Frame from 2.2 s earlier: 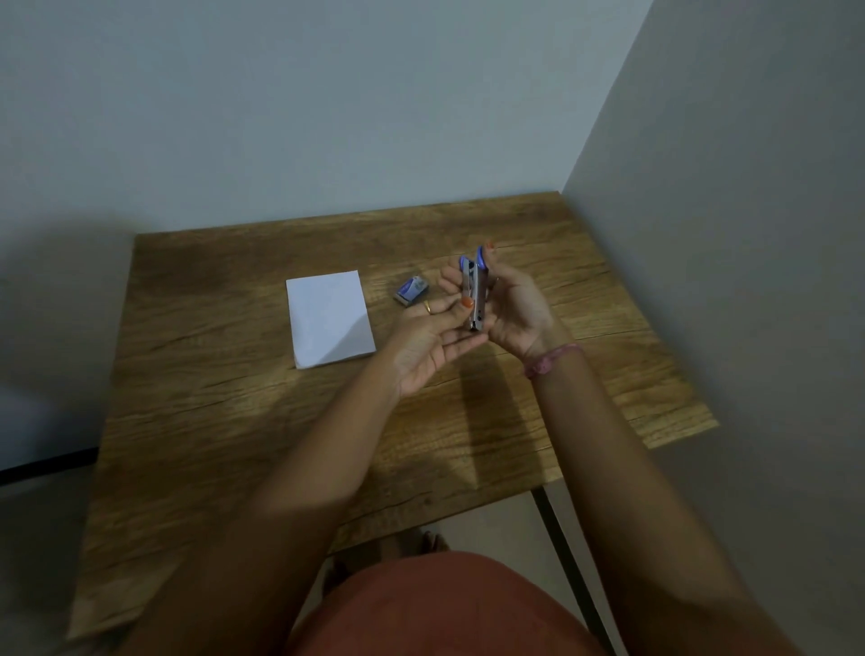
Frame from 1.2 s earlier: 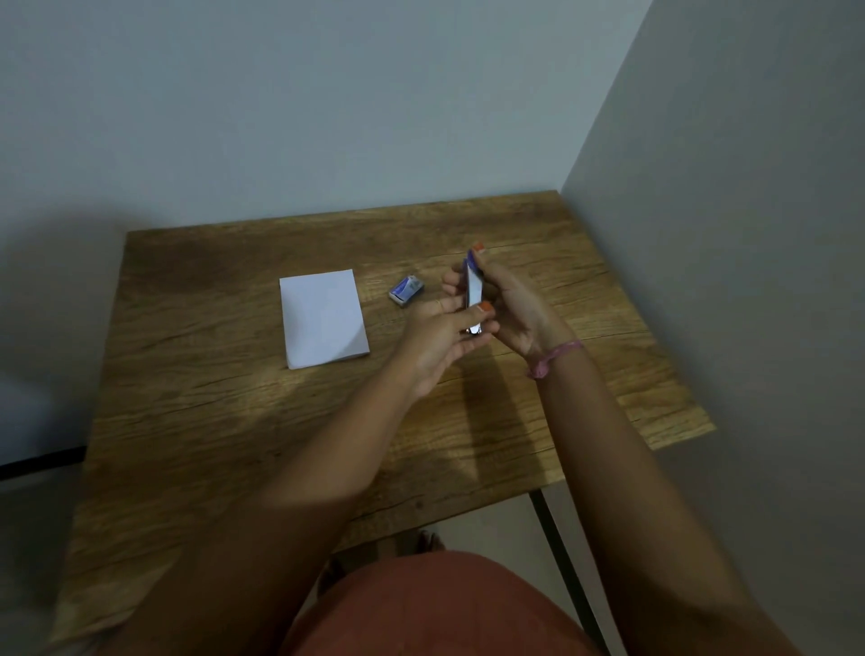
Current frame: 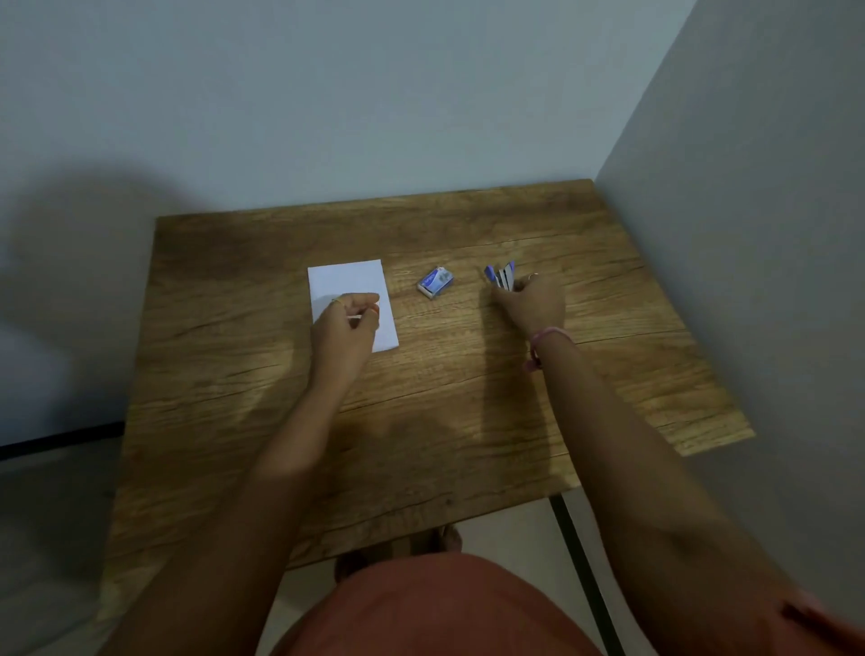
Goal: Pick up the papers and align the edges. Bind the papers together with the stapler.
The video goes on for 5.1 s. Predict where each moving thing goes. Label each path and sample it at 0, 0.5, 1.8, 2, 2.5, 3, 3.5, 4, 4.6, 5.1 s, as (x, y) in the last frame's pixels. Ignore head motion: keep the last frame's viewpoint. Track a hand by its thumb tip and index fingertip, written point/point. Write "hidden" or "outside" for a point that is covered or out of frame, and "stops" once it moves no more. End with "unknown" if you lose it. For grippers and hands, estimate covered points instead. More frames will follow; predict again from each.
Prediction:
blue and silver stapler: (504, 283) hidden (506, 295) (506, 295) (506, 295) (503, 289) (537, 287) (506, 298) (516, 310) (512, 305)
stack of white papers: (353, 304) (351, 309) (402, 218) (413, 224) (417, 228) (397, 222) (422, 211) (464, 196) (510, 220) (520, 213)
left hand: (369, 307)/(373, 297) (327, 316)/(311, 299) (403, 269)/(397, 253) (410, 273)/(401, 251) (424, 282)/(407, 250) (408, 276)/(389, 246) (433, 268)/(414, 235) (458, 251)/(452, 218) (471, 261)/(486, 228) (441, 257)/(417, 231)
right hand: (494, 286)/(502, 297) (463, 281)/(471, 281) (415, 267)/(409, 264) (439, 256)/(438, 255) (495, 233)/(488, 238) (492, 301)/(502, 293) (506, 274)/(497, 278) (494, 258)/(469, 272) (507, 270)/(483, 289) (500, 266)/(488, 280)

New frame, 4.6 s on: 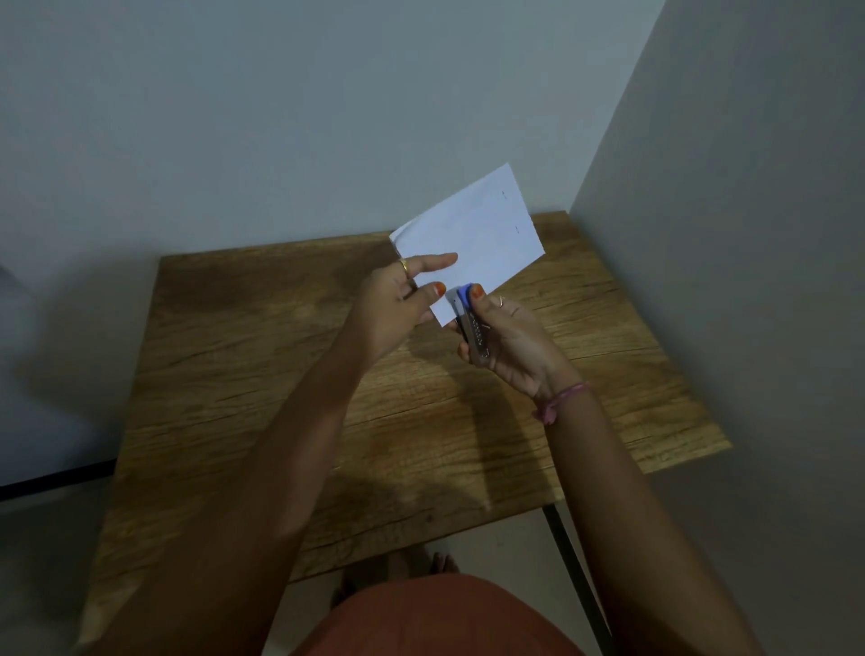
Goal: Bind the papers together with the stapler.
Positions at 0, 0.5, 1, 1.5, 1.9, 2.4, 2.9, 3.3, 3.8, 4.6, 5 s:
blue and silver stapler: (472, 323) (470, 319) (452, 313) (445, 319) (458, 298) (460, 291) (457, 294) (449, 290) (450, 297) (455, 314) (478, 329)
stack of white papers: (469, 245) (477, 239) (461, 228) (458, 232) (445, 230) (440, 228) (442, 228) (437, 228) (430, 229) (396, 224) (408, 245)
left hand: (438, 283)/(452, 254) (408, 279)/(387, 258) (462, 281)/(452, 274) (433, 274)/(447, 277) (397, 264)/(413, 255) (391, 257)/(404, 249) (389, 252)/(402, 245) (465, 288)/(458, 275) (467, 266)/(455, 260) (405, 265)/(406, 259) (394, 272)/(390, 258)
right hand: (469, 290)/(451, 309) (464, 286)/(457, 301) (445, 284)/(442, 306) (435, 279)/(425, 295) (461, 258)/(438, 275) (465, 255)/(448, 267) (462, 257)/(445, 266) (455, 255)/(431, 264) (443, 262)/(429, 268) (455, 290)/(442, 292) (471, 331)/(488, 319)

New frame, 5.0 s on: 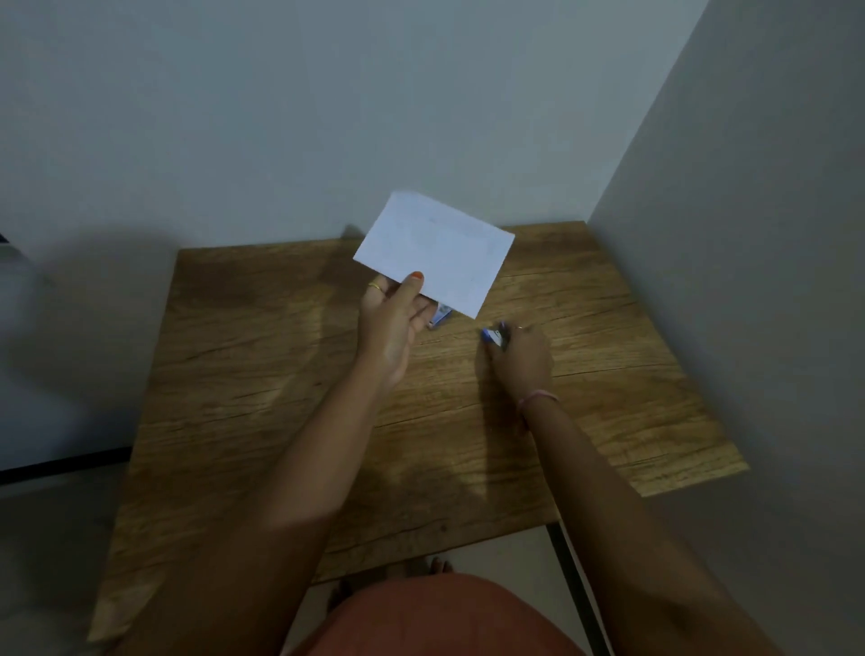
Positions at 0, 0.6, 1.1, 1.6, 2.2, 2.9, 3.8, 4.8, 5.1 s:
blue and silver stapler: (497, 338) (508, 354) stops
stack of white papers: (435, 252) (448, 265) (446, 262) (457, 277) (458, 293) (465, 296) (473, 316) stops
left hand: (420, 278)/(416, 263) (409, 264)/(415, 253) (404, 268)/(411, 257) (419, 274)/(429, 253) (406, 262)/(428, 254) (437, 287)/(437, 277) (469, 248)/(461, 272) (461, 250)/(458, 265) (462, 254)/(459, 267)
right hand: (489, 340)/(506, 328) (474, 256)/(462, 259) (467, 273)/(457, 257) (454, 281)/(449, 255) (493, 283)/(472, 276) (523, 293)/(490, 267) (469, 275)/(478, 294) (504, 316)/(499, 308) (502, 314)/(500, 307)

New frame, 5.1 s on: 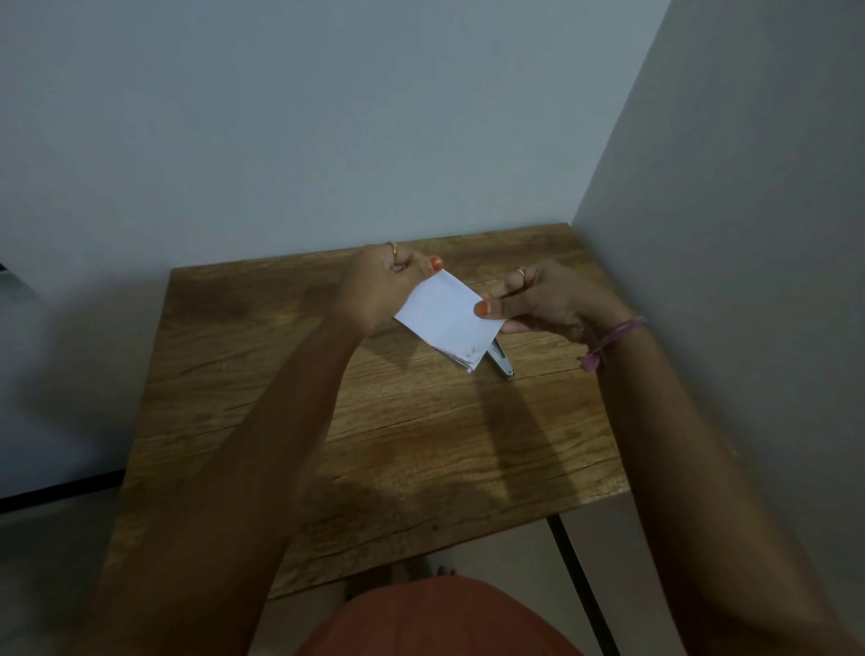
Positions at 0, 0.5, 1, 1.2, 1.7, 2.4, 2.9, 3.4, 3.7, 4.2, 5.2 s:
blue and silver stapler: (499, 357) (499, 357) (499, 357) (499, 357) (499, 357) (499, 357) (499, 357) (481, 336) (473, 312) (486, 308) (476, 314)
stack of white papers: (449, 319) (446, 262) (443, 269) (440, 260) (433, 244) (425, 241) (414, 252) (419, 244) (446, 242) (472, 248) (466, 253)
left hand: (438, 257)/(437, 270) (439, 281)/(401, 279) (442, 310)/(409, 285) (432, 297)/(394, 269) (416, 276)/(375, 244) (430, 279)/(420, 242) (419, 289)/(408, 255) (418, 282)/(416, 244) (441, 285)/(438, 244) (460, 300)/(462, 249) (497, 289)/(476, 274)
right hand: (480, 313)/(477, 307) (464, 294)/(463, 294) (461, 288)/(461, 282) (451, 283)/(456, 279) (473, 245)/(475, 244) (470, 248)/(466, 245) (484, 309)/(496, 313) (474, 330)/(472, 334) (476, 284)/(450, 291) (488, 272)/(465, 288) (471, 284)/(450, 296)

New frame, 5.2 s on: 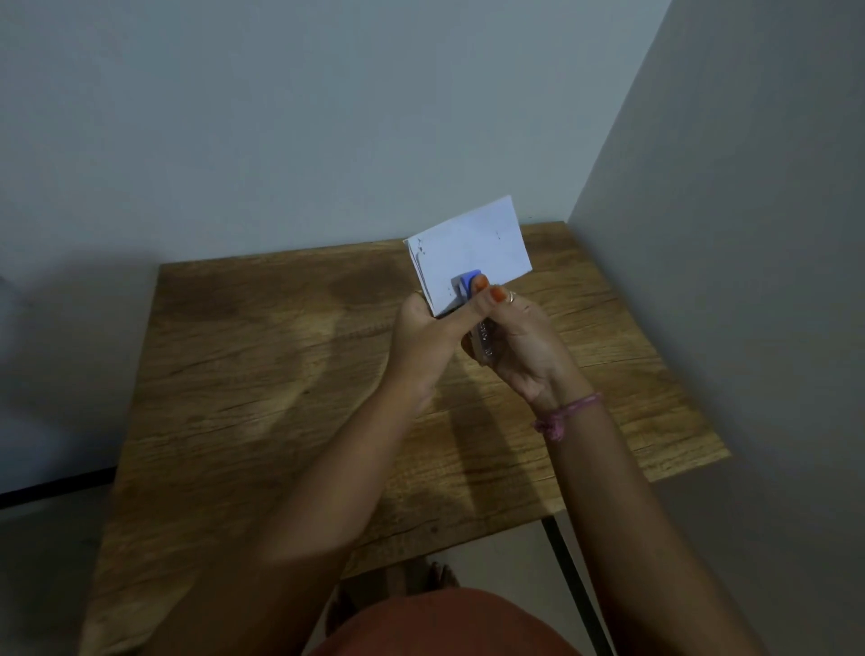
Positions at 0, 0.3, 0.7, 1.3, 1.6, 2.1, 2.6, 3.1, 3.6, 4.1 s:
blue and silver stapler: (478, 317) (471, 315) (468, 311) (486, 297) (490, 296) (487, 298) (480, 302) (469, 293) (467, 289) (475, 291)
stack of white papers: (469, 254) (471, 250) (468, 249) (463, 243) (462, 241) (463, 242) (461, 244) (449, 234) (441, 233) (449, 240)
left hand: (501, 292)/(478, 276) (492, 283)/(478, 272) (477, 273)/(470, 263) (437, 273)/(445, 255) (433, 269)/(443, 251) (456, 278)/(448, 256) (452, 278)/(444, 264) (483, 262)/(459, 243) (471, 258)/(450, 236) (446, 252)/(452, 249)
right hand: (473, 286)/(452, 297) (467, 279)/(448, 285) (461, 275)/(444, 284) (490, 259)/(460, 271) (493, 258)/(469, 269) (488, 261)/(470, 273) (480, 262)/(460, 274) (465, 256)/(444, 261) (455, 253)/(440, 261) (467, 252)/(450, 268)

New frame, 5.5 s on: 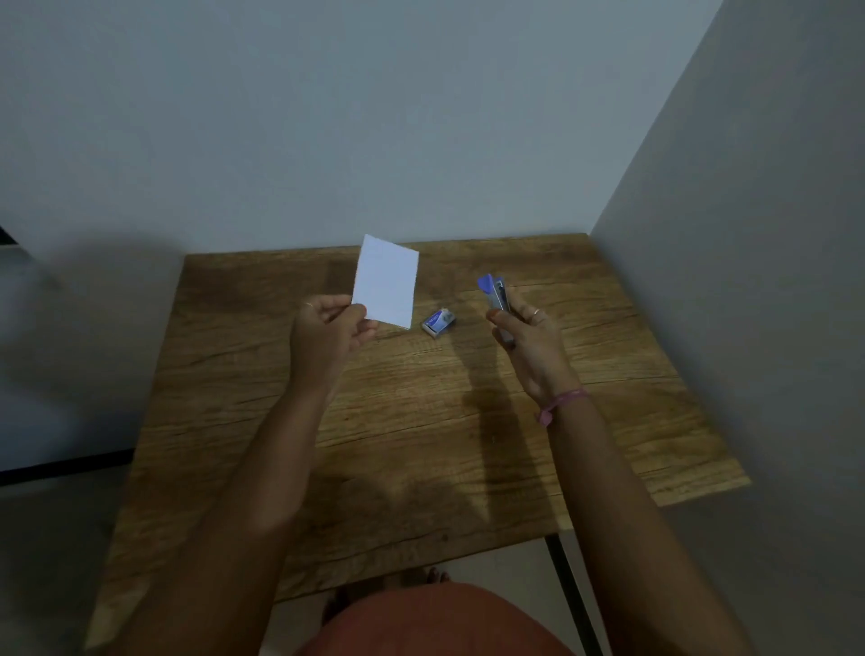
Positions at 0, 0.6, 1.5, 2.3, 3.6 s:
blue and silver stapler: (500, 306) (492, 342) (484, 313) stops
stack of white papers: (385, 281) (365, 336) (376, 328) stops
left hand: (361, 307)/(350, 299) (357, 362)/(345, 344) (375, 356)/(356, 331) (380, 351)/(358, 324) (379, 351)/(350, 319)
right hand: (492, 315)/(494, 294) (486, 351)/(501, 335) (478, 316)/(490, 312) (427, 329)/(436, 311) (439, 335)/(440, 309)

